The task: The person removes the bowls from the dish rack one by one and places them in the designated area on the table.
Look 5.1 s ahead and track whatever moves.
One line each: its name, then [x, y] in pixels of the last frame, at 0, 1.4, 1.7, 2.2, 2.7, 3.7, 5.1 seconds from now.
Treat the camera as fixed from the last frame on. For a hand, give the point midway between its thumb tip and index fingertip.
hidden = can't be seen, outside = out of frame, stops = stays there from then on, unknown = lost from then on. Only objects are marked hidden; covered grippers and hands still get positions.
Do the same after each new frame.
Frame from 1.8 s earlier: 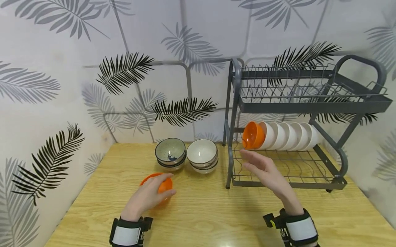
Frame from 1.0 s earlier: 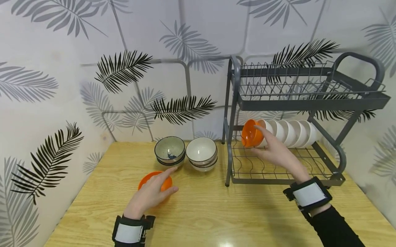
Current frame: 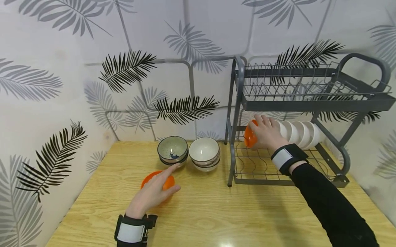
orange bowl: [254, 134] [251, 134] [250, 134] [251, 133] [252, 128] [250, 127] [257, 136]

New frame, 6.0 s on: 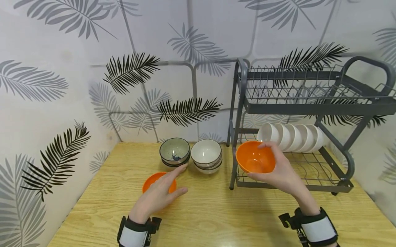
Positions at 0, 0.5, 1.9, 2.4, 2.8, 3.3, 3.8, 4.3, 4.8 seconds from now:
orange bowl: [256, 158] [243, 171] [223, 186] [220, 188] [209, 188] [182, 184] [168, 183] [163, 183] [162, 184]
left hand: [190, 172] [198, 174] [226, 202] [220, 203] [212, 202] [192, 194] [179, 191] [174, 189] [174, 189]
right hand: [250, 158] [238, 170] [219, 181] [216, 183] [219, 180] [220, 179] stops

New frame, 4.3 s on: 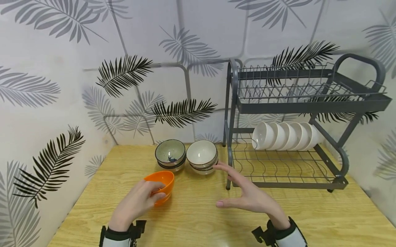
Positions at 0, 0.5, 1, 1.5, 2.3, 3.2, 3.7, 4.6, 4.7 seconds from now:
left hand: [169, 191] [169, 191] [167, 194] [170, 196] [177, 181] [180, 181] stops
right hand: [215, 179] [216, 179] [216, 179] [215, 179] [217, 176] [236, 156] [241, 150] [242, 145] [243, 144]

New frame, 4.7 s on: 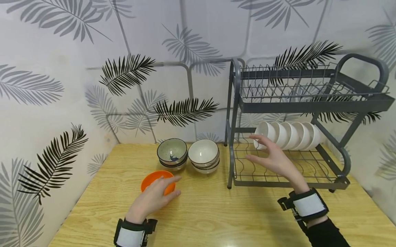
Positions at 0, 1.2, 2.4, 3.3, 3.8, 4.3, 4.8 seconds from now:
right hand: [245, 144] [246, 147] [250, 152] [252, 154] [253, 155] [250, 156] [254, 148]

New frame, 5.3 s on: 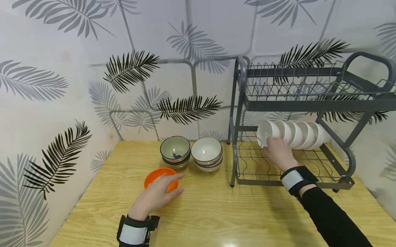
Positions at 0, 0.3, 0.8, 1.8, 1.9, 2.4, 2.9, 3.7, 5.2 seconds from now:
white bowl: [268, 133] [269, 133] [270, 128] [264, 136] [263, 139] [245, 163] [218, 181] [209, 185] [204, 189]
left hand: [186, 178] [186, 177] [186, 177] [190, 173] [192, 172] [207, 176] [220, 197] [213, 200] [211, 199]
right hand: [263, 145] [266, 140] [267, 137] [265, 148] [265, 151] [256, 174] [234, 187] [240, 177] [260, 157]

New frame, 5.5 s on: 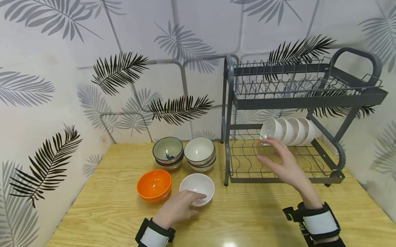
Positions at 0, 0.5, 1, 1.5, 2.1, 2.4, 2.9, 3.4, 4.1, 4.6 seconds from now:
white bowl: [272, 131] [272, 131] [272, 131] [272, 131] [272, 131] [268, 134] [267, 134] [268, 133] [263, 131] [258, 139]
right hand: [255, 147] [265, 139] [272, 134] [277, 124] [269, 118] [265, 118] [263, 123] [261, 121] [263, 117] [267, 123]

